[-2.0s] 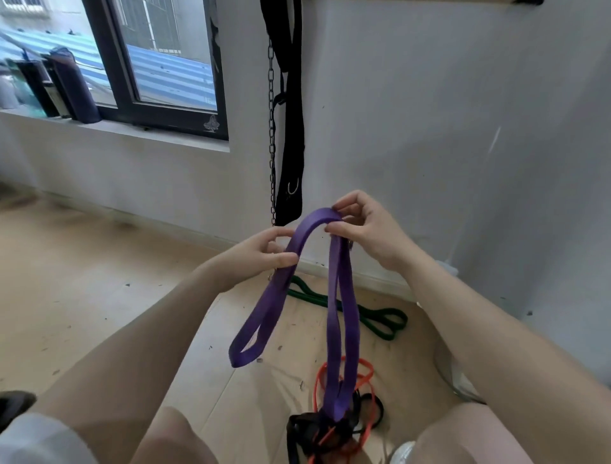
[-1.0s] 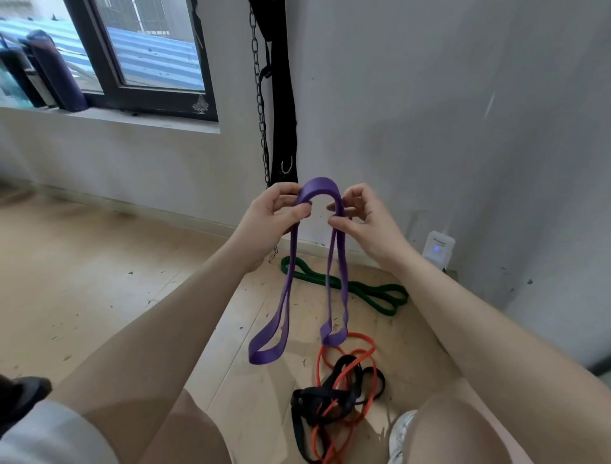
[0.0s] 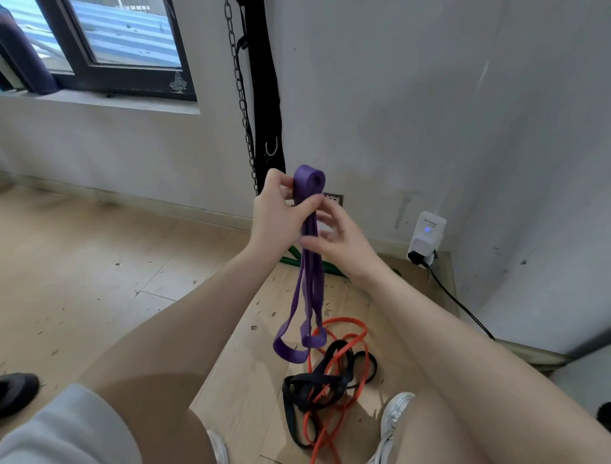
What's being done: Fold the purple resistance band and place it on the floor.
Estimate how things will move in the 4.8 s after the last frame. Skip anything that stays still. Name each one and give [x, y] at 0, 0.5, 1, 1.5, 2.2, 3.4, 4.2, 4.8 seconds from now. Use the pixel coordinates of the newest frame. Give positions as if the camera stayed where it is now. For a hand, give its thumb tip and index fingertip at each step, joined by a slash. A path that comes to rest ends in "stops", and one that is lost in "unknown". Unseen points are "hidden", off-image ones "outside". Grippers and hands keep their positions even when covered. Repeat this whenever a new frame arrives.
purple resistance band: [311, 263] [396, 269] [348, 282] [328, 292] [317, 290] [321, 288] [323, 292] [328, 291]
left hand: [321, 194]/[297, 185] [343, 192]/[330, 199] [292, 262]/[291, 261] [263, 273]/[260, 269] [323, 305]/[325, 307] [324, 304]/[329, 309] [320, 312]/[327, 304] [291, 302]/[297, 270]
right hand: [297, 240]/[308, 197] [387, 234]/[386, 228] [328, 276]/[323, 272] [294, 282]/[293, 277] [388, 319]/[391, 311] [384, 300]/[393, 303] [390, 312]/[394, 310] [317, 299]/[326, 279]

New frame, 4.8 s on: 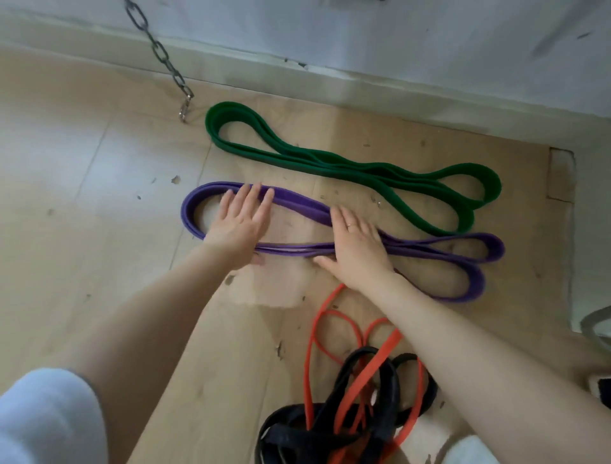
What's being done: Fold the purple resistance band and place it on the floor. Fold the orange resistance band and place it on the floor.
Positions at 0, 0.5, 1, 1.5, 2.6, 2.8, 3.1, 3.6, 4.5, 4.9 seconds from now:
purple resistance band: [339, 234] [341, 191] [332, 195] [341, 202] stops
orange resistance band: [361, 378] [361, 378] [361, 378] outside hidden hidden hidden hidden hidden hidden
left hand: [262, 250]/[268, 182] [217, 181]/[213, 172] [214, 190]/[209, 150] [374, 417]/[361, 312] unknown
right hand: [315, 251]/[334, 202] [337, 193]/[328, 174] [345, 276]/[333, 249] [361, 376]/[360, 377] unknown

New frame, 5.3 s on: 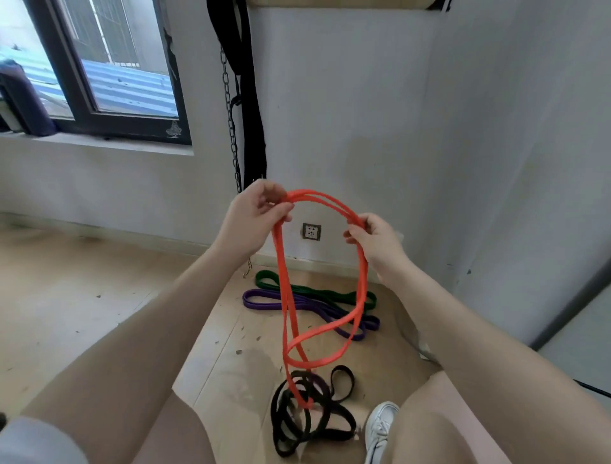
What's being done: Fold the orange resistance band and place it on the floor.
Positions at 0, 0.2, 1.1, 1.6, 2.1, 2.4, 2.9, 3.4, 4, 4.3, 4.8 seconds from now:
orange resistance band: [315, 287] [314, 269] [310, 266] [309, 275] [307, 329] [305, 337] [302, 346] [300, 333] [302, 326] [297, 339] [293, 331]
black resistance band: [310, 409] [310, 409] [310, 409] [310, 409] [310, 409] [310, 409] [310, 409] [294, 396] [322, 325] [330, 369] [315, 369]
left hand: [288, 205]/[288, 196] [315, 175]/[317, 166] [269, 235]/[268, 229] [314, 221]/[313, 216] [292, 299]/[288, 290] [291, 306]/[291, 296] [282, 332]/[280, 330] [279, 312]/[278, 308] [269, 296]/[270, 292] [288, 279]/[289, 271] [286, 286]/[287, 278]
right hand: [351, 227]/[344, 220] [329, 217]/[328, 175] [357, 202]/[351, 197] [313, 232]/[311, 211] [303, 270]/[297, 271] [313, 281]/[307, 283] [301, 353]/[299, 349] [286, 378]/[281, 376] [354, 253]/[353, 260] [353, 311]/[351, 307] [347, 335]/[347, 324]

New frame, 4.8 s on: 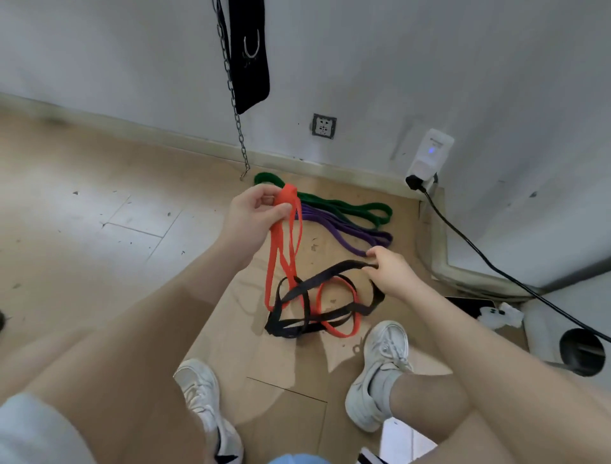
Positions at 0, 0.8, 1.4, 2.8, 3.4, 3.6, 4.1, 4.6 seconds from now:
orange resistance band: [296, 266] [278, 277] [285, 279] [282, 250] [266, 249] [266, 246] [266, 263] [281, 257]
black resistance band: [320, 299] [284, 300] [293, 305] [306, 287] [306, 295] [305, 289] [301, 297] [297, 270]
left hand: [289, 206]/[290, 195] [273, 219]/[280, 213] [288, 231]/[290, 226] [267, 219]/[269, 213] [246, 234]/[248, 226] [247, 236]/[249, 228] [247, 256]/[250, 250] [260, 254]/[262, 248]
right hand: [362, 266]/[362, 252] [261, 249]/[267, 242] [286, 247]/[288, 246] [294, 253]/[283, 253] [272, 263]/[267, 259] [271, 258]/[274, 249] [267, 263]/[262, 252] [287, 225]/[292, 226]

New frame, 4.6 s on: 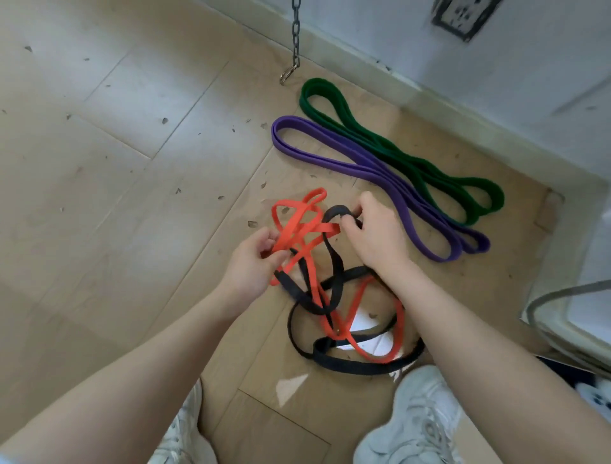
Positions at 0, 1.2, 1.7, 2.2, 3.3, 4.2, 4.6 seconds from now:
black resistance band: [342, 301] [358, 329] stops

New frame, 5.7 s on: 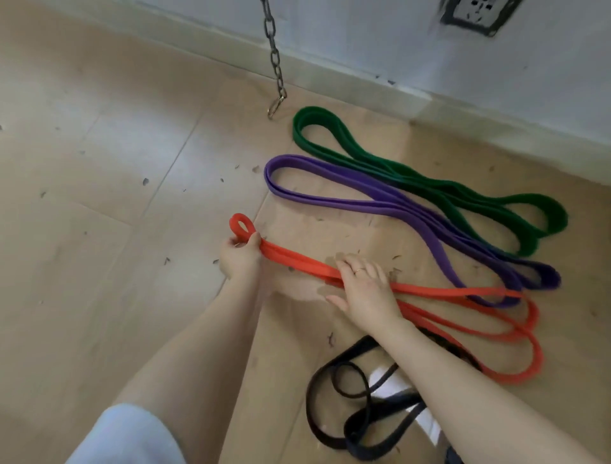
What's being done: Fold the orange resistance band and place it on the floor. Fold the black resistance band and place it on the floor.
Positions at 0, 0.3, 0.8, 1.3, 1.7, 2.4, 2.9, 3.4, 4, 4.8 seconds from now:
orange resistance band: [387, 290] [386, 293] [371, 290] [361, 287] [363, 288] [375, 295] stops
black resistance band: [382, 397] [382, 397] [382, 397] [382, 397] [382, 397] [394, 405] outside hidden hidden outside
left hand: [260, 230]/[251, 237] [257, 241]/[236, 244] [355, 303]/[355, 263] [350, 302]/[372, 287] [352, 297]/[371, 280] [405, 373]/[395, 356] [436, 461]/[457, 448] unknown
right hand: [328, 290]/[335, 252] [351, 309]/[342, 277] [390, 288]/[389, 270] [470, 325]/[450, 314] [454, 331]/[472, 307] [455, 369]/[468, 351] outside unknown

